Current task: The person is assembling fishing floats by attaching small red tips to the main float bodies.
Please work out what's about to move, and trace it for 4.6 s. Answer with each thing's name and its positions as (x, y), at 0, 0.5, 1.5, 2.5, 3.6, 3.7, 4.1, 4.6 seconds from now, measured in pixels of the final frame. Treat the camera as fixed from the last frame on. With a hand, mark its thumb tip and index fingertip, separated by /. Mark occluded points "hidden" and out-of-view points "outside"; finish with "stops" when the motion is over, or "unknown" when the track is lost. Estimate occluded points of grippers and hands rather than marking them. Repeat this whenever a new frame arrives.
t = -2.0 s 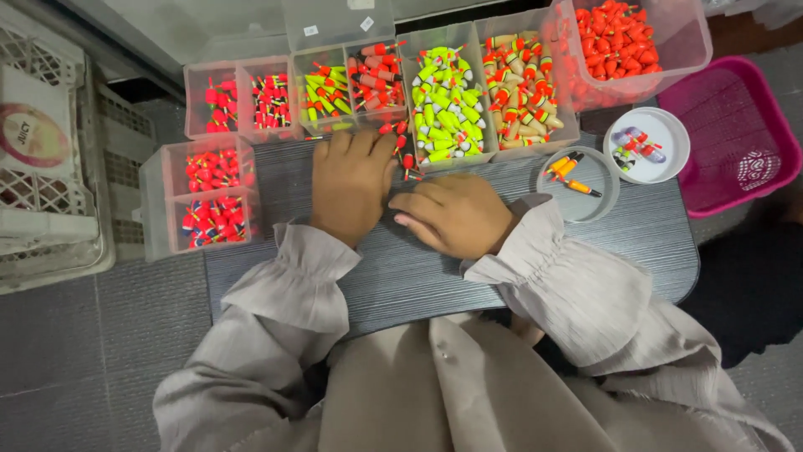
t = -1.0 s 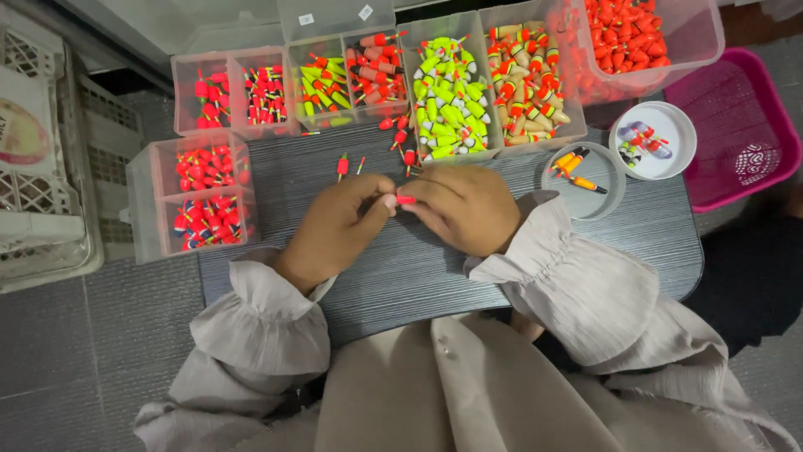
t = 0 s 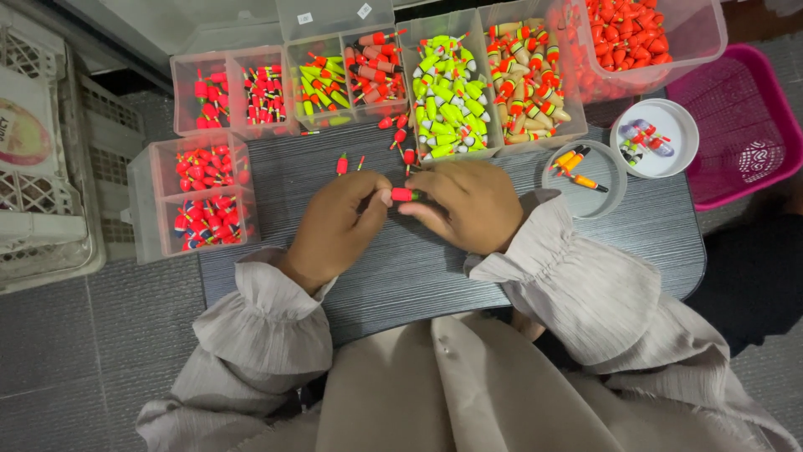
red float with green end: (403, 195) (403, 194) (406, 198) (406, 198) (395, 191) (358, 172) (233, 135) hidden
left hand: (387, 189)/(393, 200) (387, 190)/(392, 203) (393, 192)/(398, 205) (393, 191)/(397, 205) (381, 189)/(384, 197) (342, 176)/(348, 184) (219, 151)/(222, 155) (184, 130)/(180, 117)

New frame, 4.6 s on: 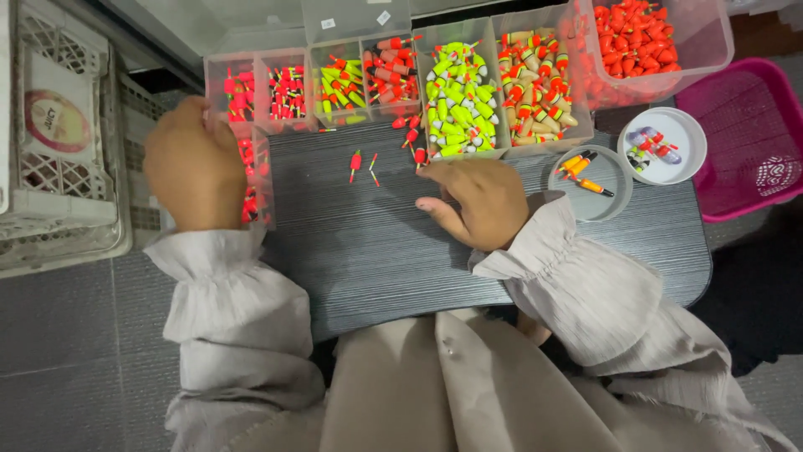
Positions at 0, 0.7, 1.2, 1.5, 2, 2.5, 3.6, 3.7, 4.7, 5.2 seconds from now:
red float with green end: (355, 162) (356, 161) (405, 201) (410, 195) (416, 197) (416, 187) (409, 199) stops
left hand: (214, 123)/(211, 111) (358, 179)/(343, 173) (397, 208)/(397, 205) (401, 195)/(405, 202) (406, 198)/(408, 200) (409, 192)/(409, 194) (401, 196)/(401, 201) (397, 197)/(400, 206) (391, 197)/(399, 206) (405, 200)/(410, 187)
right hand: (421, 201)/(423, 172) (418, 199)/(415, 168) (410, 205)/(407, 190) (412, 200)/(414, 187) (413, 202)/(429, 198) (416, 191)/(428, 193) (418, 201)/(413, 188) (410, 213)/(410, 183) (406, 210)/(408, 191) (406, 213)/(412, 193)

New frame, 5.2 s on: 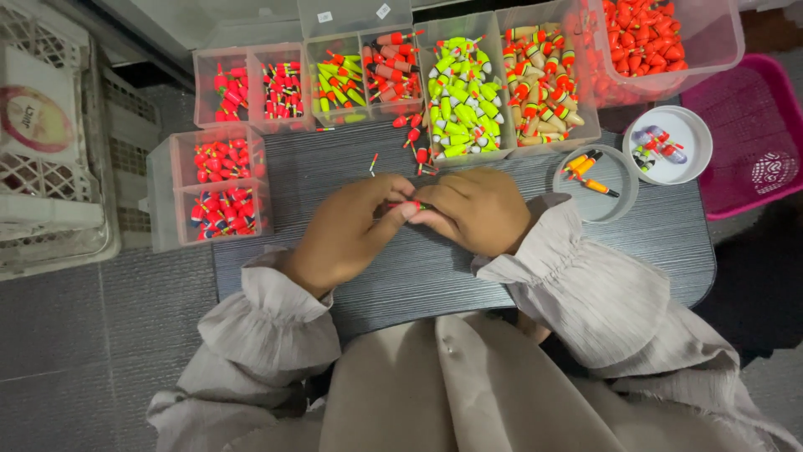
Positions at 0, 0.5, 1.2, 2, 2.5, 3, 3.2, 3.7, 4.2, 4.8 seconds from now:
red float with green end: (412, 206) (205, 99) hidden hidden hidden hidden hidden hidden hidden hidden
red and navy float: (413, 136) (413, 136) (413, 136) (410, 205) (415, 209) (419, 214) stops
left hand: (410, 203)/(416, 189) (204, 105)/(199, 93) (416, 144)/(407, 128) (407, 206)/(399, 207) (406, 200)/(404, 210) (405, 208)/(403, 214) stops
right hand: (412, 217)/(417, 196) (414, 219)/(419, 188) (449, 209)/(445, 171) (419, 207)/(413, 194) (410, 223)/(409, 193) (416, 223)/(420, 205) stops

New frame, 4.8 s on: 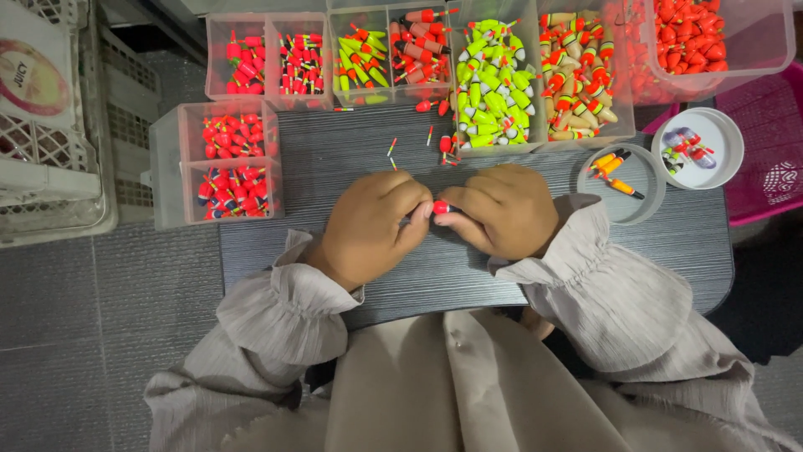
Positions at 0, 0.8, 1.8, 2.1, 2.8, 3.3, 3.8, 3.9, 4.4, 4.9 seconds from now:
red and navy float: (445, 144) (445, 144) (445, 144) (445, 144) (443, 190) stops
left hand: (432, 203)/(430, 206) (432, 201)/(430, 204) (375, 176)/(361, 146) (454, 173)/(436, 142) (435, 187)/(437, 190) (433, 188)/(429, 200) stops
right hand: (439, 216)/(441, 196) (441, 216)/(441, 193) (493, 195)/(484, 156) (494, 190)/(488, 147) (447, 199)/(449, 177) (441, 205)/(444, 182) (444, 201)/(444, 180) stops

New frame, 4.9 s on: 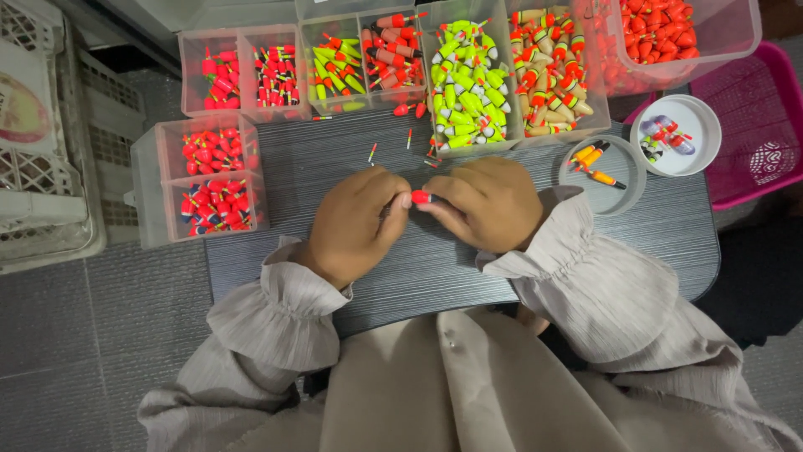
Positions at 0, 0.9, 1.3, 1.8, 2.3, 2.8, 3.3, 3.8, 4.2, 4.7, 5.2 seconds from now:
tan float with red and yellow bands: hidden hidden hidden hidden hidden hidden hidden (422, 136) (424, 186) stops
left hand: (409, 192)/(409, 205) (410, 193)/(409, 206) (410, 193)/(410, 205) (409, 194)/(410, 202) (409, 195)/(411, 198) (217, 205)/(194, 196) (433, 163)/(419, 139) (407, 147)/(397, 140) (402, 182)/(405, 187) (406, 184)/(411, 197) (401, 179)/(400, 193)
right hand: (423, 204)/(422, 186) (421, 207)/(427, 189) (419, 207)/(428, 188) (419, 209)/(421, 179) (420, 211)/(425, 185) (462, 196)/(454, 158) (468, 195)/(458, 156) (451, 183)/(453, 148) (431, 191)/(426, 172) (425, 195)/(430, 178) (428, 201)/(433, 168)

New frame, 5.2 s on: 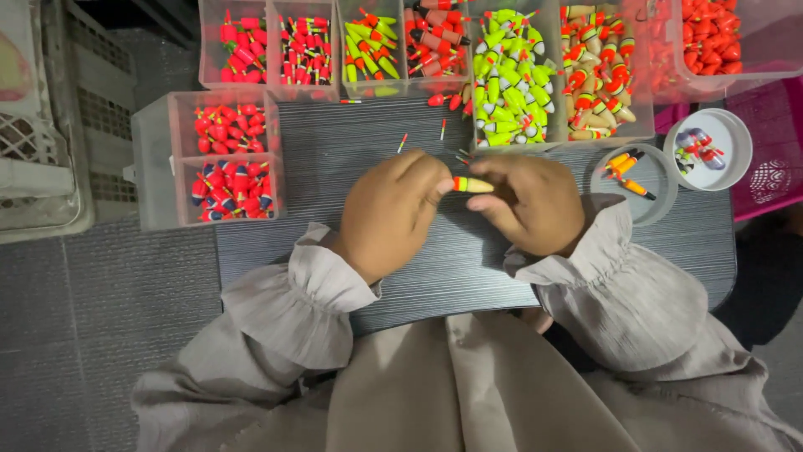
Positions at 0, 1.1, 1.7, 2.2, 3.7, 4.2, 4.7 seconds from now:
small red float: (437, 100) (437, 100) (437, 100) hidden (459, 191) stops
left hand: (450, 176)/(443, 190) (451, 169)/(447, 178) (458, 130)/(451, 102) (448, 122)/(442, 94) (476, 192)/(478, 193) (479, 197)/(475, 198) (485, 205)/(482, 191)
right hand: (469, 200)/(474, 165) (464, 194)/(472, 165) (583, 105)/(601, 88) (638, 81)/(650, 73) (487, 198)/(479, 192) stops

